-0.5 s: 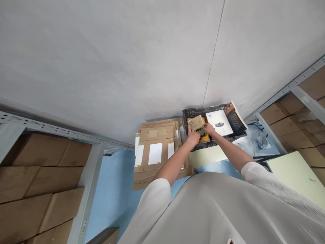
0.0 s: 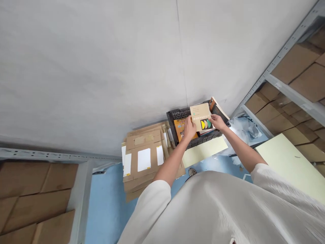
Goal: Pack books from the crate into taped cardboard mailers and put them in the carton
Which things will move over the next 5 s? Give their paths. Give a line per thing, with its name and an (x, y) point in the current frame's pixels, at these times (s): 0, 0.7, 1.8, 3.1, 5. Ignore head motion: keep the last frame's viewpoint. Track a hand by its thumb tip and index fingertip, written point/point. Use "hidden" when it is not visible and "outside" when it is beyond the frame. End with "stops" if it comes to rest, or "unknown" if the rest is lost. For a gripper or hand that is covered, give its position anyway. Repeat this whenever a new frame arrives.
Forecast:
tan book with colorful cover graphic: (202, 117) (265, 142) (277, 151) (275, 144) (276, 141)
right hand: (206, 118)/(207, 119) (272, 146)/(269, 145) (284, 160)/(283, 156) (271, 151)/(270, 149) (275, 147)/(276, 148)

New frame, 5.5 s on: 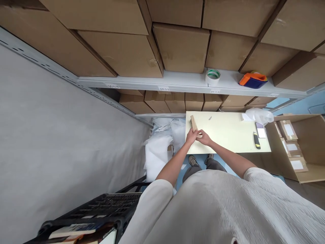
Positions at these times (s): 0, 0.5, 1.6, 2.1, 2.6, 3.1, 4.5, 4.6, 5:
orange and blue tape dispenser: (253, 80) (253, 80) (253, 80) (253, 80) (253, 80) (253, 80) (253, 81) (251, 80) (259, 85)
left hand: (195, 132)/(193, 129) (193, 136)/(191, 130) (189, 127)/(190, 126) (191, 147)/(194, 142) (193, 141)/(193, 133) (191, 140)/(192, 132) (224, 137)/(223, 129) (224, 138)/(223, 131) (224, 139)/(224, 134)
right hand: (196, 137)/(197, 135) (204, 138)/(204, 134) (200, 135)/(199, 135) (201, 148)/(197, 141) (199, 144)/(195, 134) (198, 140)/(195, 131) (254, 86)/(254, 77) (252, 84)/(251, 77) (257, 94)/(255, 88)

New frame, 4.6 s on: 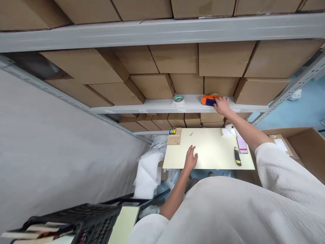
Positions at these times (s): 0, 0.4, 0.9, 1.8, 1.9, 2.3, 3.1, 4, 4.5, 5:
orange and blue tape dispenser: (211, 100) (213, 104) (225, 147) (227, 153) (226, 152) (222, 151) stops
white foam wrap sheet: hidden hidden hidden hidden hidden hidden hidden (165, 168) (166, 168) (159, 161)
left hand: (196, 154)/(196, 147) (197, 155)/(198, 149) (201, 158)/(203, 154) (195, 158)/(198, 155) (193, 158)/(196, 154) (185, 159)/(188, 155) (149, 188)/(148, 182) (141, 178)/(142, 177) (144, 178)/(147, 177) (138, 171)/(139, 169)
right hand: (213, 103)/(213, 97) (215, 111)/(215, 106) (222, 151)/(224, 150) (224, 155)/(225, 154) (222, 154)/(222, 153) (208, 153)/(207, 154) (161, 165)/(161, 167) (150, 167)/(149, 167) (154, 172)/(154, 171) (144, 160)/(141, 158)

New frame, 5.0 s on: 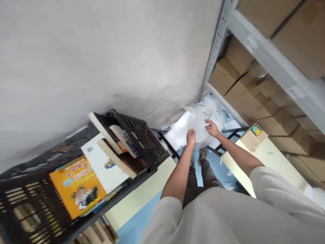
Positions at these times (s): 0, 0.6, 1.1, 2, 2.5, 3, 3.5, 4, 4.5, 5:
tan book with colorful cover graphic: (254, 137) (254, 137) (254, 137) (254, 137) (252, 137) (261, 143) (271, 149) (257, 174) (254, 174) (254, 174)
white foam wrap sheet: (202, 129) (236, 159) (233, 162) (223, 154) (224, 157) (225, 160) (224, 159) (224, 159) (224, 159) (225, 163)
left hand: (195, 131)/(196, 129) (237, 158)/(242, 153) (241, 172)/(243, 166) (240, 159)/(244, 149) (237, 158)/(244, 147) (238, 159)/(244, 148) (236, 158)/(241, 149) (241, 167)/(245, 159) (242, 176)/(246, 167) (241, 177)/(247, 168)
right hand: (207, 127)/(204, 121) (260, 169)/(258, 162) (268, 173)/(263, 166) (255, 162)/(254, 157) (252, 147)/(251, 145) unknown

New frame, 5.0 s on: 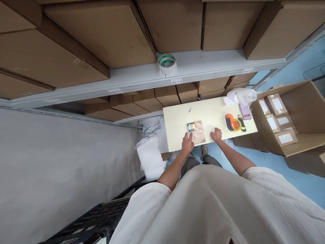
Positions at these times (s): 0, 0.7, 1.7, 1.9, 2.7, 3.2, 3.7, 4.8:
tan book with colorful cover graphic: (196, 132) (196, 132) (196, 132) (196, 131) (203, 128) (195, 131) (190, 132) (201, 127)
white foam wrap sheet: (197, 137) (199, 135) (200, 133) (199, 133) (205, 130) (197, 131) (194, 132) (198, 128)
left hand: (193, 143)/(191, 133) (193, 144)/(193, 134) (197, 139)/(199, 131) (197, 139)/(198, 131) (205, 128)/(205, 128) (193, 132)/(193, 131) unknown
right hand: (211, 132)/(212, 129) (207, 132)/(208, 133) (206, 136)/(203, 133) (205, 135)/(204, 131) (207, 130)/(210, 129) (198, 133)/(197, 133) (197, 135)/(196, 134) (228, 127)/(226, 125)

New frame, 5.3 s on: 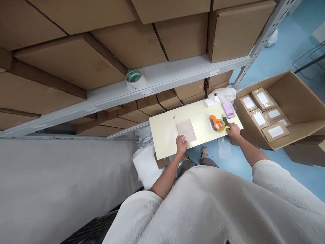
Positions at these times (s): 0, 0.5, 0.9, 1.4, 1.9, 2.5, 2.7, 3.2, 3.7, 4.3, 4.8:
white foam wrap sheet: (185, 132) (185, 132) (185, 133) (181, 133) (179, 135) (181, 135) (182, 134) (184, 134) (185, 132) stops
black and yellow utility knife: (226, 123) (228, 121) (205, 119) (170, 136) (165, 135) (168, 150) (165, 138) (185, 115) (193, 67) (198, 63) (198, 63)
left hand: (186, 142)/(185, 135) (185, 142)/(185, 137) (180, 143)/(181, 138) (162, 152)/(164, 147) (160, 154)/(162, 147) (161, 155)/(162, 148) (162, 154)/(164, 148) (170, 144)/(171, 140) (182, 139)/(183, 135) (184, 140)/(184, 136) (185, 140)/(184, 134)
right hand: (227, 130)/(228, 127) (226, 126)/(229, 123) (205, 124)/(204, 121) (171, 137)/(175, 139) (167, 136)/(168, 137) (171, 151)/(173, 153) (165, 139)/(171, 142) (186, 114)/(187, 116) (197, 70)/(195, 65) (191, 97)/(186, 94) (191, 130)/(191, 127)

